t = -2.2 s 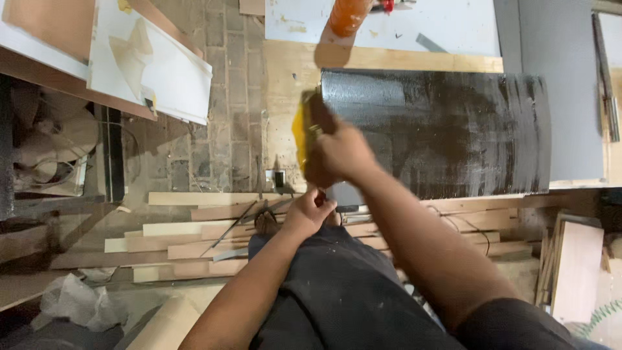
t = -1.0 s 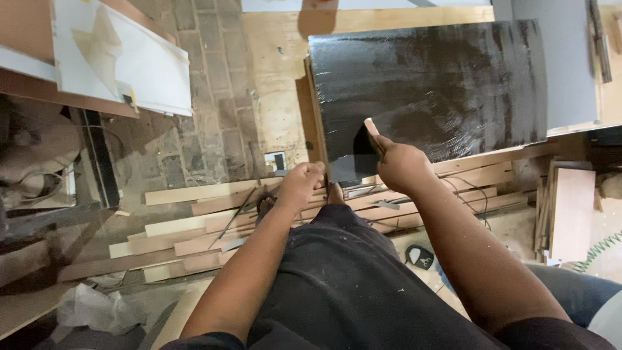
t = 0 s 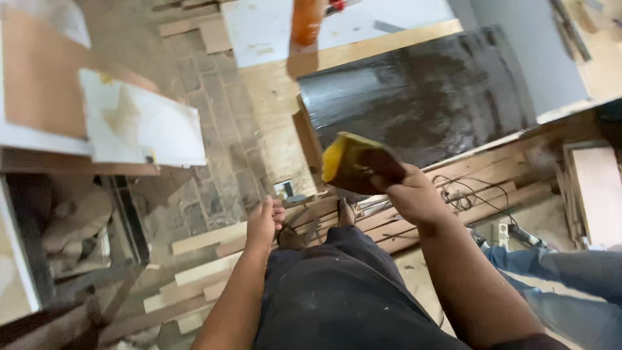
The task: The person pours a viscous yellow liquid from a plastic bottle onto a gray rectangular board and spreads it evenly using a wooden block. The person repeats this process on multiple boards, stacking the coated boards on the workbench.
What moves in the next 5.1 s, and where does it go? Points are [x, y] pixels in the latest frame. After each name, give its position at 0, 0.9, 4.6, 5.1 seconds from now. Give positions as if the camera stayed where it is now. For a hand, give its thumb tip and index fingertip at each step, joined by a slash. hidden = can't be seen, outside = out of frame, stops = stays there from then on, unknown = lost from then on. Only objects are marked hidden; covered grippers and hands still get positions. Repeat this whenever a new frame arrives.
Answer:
brown wooden glue spreader: [362, 164] outside [521, 101] [521, 101]
gray rectangular board: [533, 49] [533, 49] [533, 49] [531, 24]
left hand: [269, 201]/[280, 207] [293, 183]/[292, 179] [532, 103]/[518, 114] [544, 108]/[509, 113]
right hand: [371, 183]/[367, 167] outside outside [584, 101]/[585, 92]

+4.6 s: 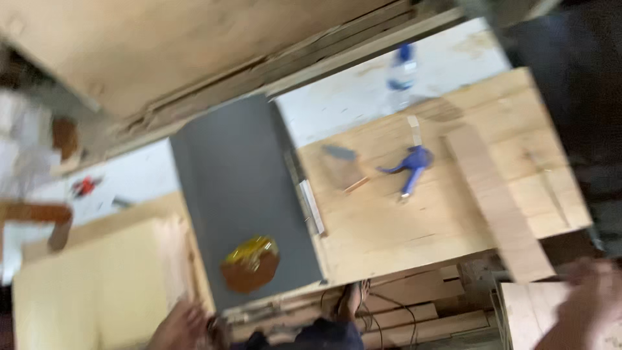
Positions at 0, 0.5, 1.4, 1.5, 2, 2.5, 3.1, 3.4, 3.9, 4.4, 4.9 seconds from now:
gray rectangular board: [248, 194] [250, 188] [235, 215] [220, 222] [176, 252] [138, 282] [125, 286] [110, 295] [122, 282] [114, 313] [116, 279]
left hand: [197, 295]/[210, 297] [235, 293]/[229, 284] [188, 309]/[196, 300] [166, 320]/[176, 307] [54, 318]/[73, 312] [39, 344]/[42, 334] outside outside outside outside/[50, 332] outside/[62, 323]
right hand: [548, 286]/[548, 263] [310, 280]/[328, 264] [289, 277]/[306, 270] [284, 279]/[290, 280] [212, 308]/[216, 314] outside outside outside outside outside/[170, 324] [144, 233]/[150, 217]

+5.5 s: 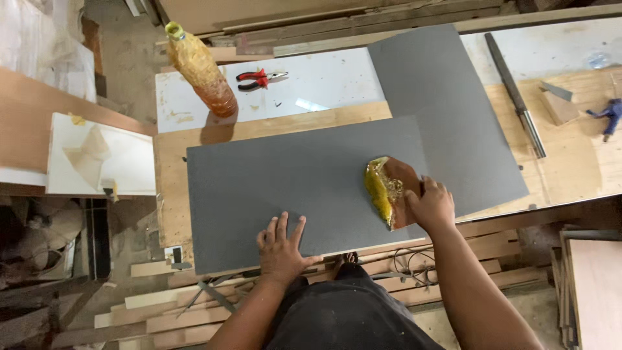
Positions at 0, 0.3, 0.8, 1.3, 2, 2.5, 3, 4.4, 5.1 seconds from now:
brown wooden glue spreader: [394, 192] [386, 203] [348, 185] [360, 201] [360, 267] [393, 133] [410, 108] [440, 228] [354, 146]
left hand: [322, 263]/[303, 224] [326, 262]/[306, 223] [330, 264]/[314, 224] stops
right hand: [408, 199]/[424, 186] [394, 195]/[409, 186] [392, 183]/[378, 184] [385, 206]/[375, 195] [406, 249]/[391, 239] [402, 151]/[389, 149] [403, 151]/[395, 133] [459, 253]/[443, 247] [384, 162]/[376, 153]

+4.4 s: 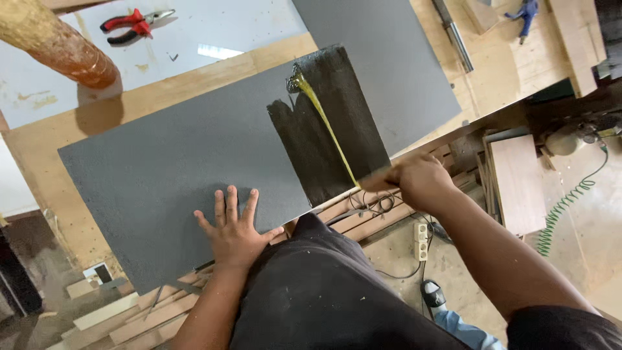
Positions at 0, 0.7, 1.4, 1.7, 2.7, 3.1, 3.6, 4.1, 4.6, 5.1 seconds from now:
brown wooden glue spreader: [391, 175] [303, 94] [333, 123] [364, 184] [275, 83] [294, 140] [316, 207] [243, 102] [240, 97] [298, 216]
left hand: [280, 234]/[255, 195] [283, 234]/[258, 196] [279, 235]/[255, 195] [277, 235]/[254, 194] [282, 236]/[255, 196] [279, 236]/[254, 196] [274, 241]/[249, 198] [248, 253]/[225, 208] [245, 253]/[225, 210] [241, 256]/[219, 209]
right hand: [409, 189]/[393, 186] [319, 108]/[308, 100] [331, 138]/[333, 134] [370, 198]/[355, 195] [277, 97]/[260, 89] [296, 157]/[294, 151] [332, 226]/[309, 212] [252, 117]/[239, 112] [250, 122]/[242, 116] [302, 236]/[287, 230]

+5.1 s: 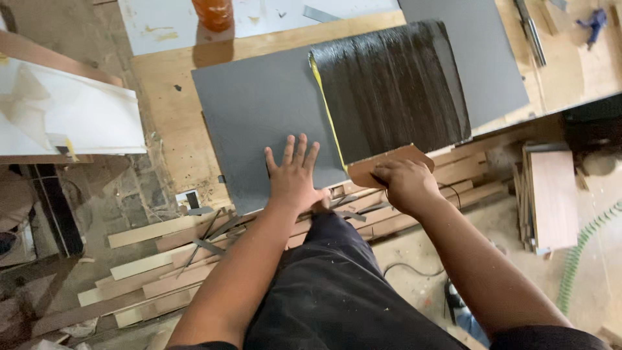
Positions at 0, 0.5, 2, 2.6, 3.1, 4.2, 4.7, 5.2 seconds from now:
brown wooden glue spreader: [389, 165] [343, 68] [358, 196] [378, 56] [306, 61] [223, 62] [363, 86] [239, 119]
gray rectangular board: [332, 112] [342, 109] [337, 112] [339, 111] [320, 104] [305, 116] stops
left hand: [330, 196]/[317, 149] [332, 194]/[317, 148] [294, 172]/[295, 151] [291, 172]/[284, 144] [271, 176]/[239, 144] [241, 184]/[220, 166] [242, 181]/[222, 168] [251, 196]/[236, 184]
right hand: [392, 183]/[374, 179] [348, 88]/[330, 75] [380, 204]/[362, 200] [390, 66]/[383, 60] [296, 66]/[306, 57] [226, 68]/[233, 53] [372, 121]/[367, 94] [231, 121]/[236, 99]

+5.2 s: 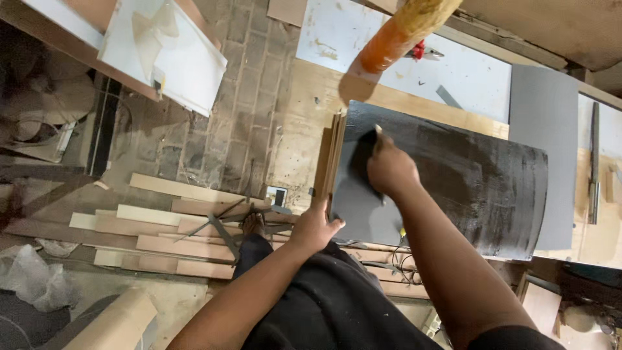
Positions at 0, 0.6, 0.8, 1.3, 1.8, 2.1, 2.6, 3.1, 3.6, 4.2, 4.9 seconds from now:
brown wooden glue spreader: [379, 160] [435, 190] [417, 229] [405, 211] [331, 203] [353, 212] [424, 218] [423, 199] [321, 183] [459, 153] [429, 139]
gray rectangular board: [437, 185] [438, 187] [441, 195] [443, 187] [446, 188] [446, 188] [461, 192] [452, 187] [448, 188] [466, 188] [451, 177]
left hand: [344, 222]/[328, 203] [346, 225]/[327, 199] [348, 229]/[330, 204] [348, 228]/[329, 199] [279, 208]/[284, 209] [285, 210]/[284, 209] [334, 220]/[332, 219] [329, 218]/[329, 219] [286, 223]/[290, 222] [331, 218]/[325, 215] [330, 221]/[330, 221]
right hand: [376, 160]/[382, 142] [435, 217]/[436, 195] [424, 256]/[408, 242] [397, 233]/[401, 204] [322, 227]/[332, 193] [350, 231]/[357, 222] [429, 242]/[428, 231] [419, 215]/[421, 192] [322, 197]/[325, 180] [450, 174]/[451, 162] [427, 135]/[428, 126]

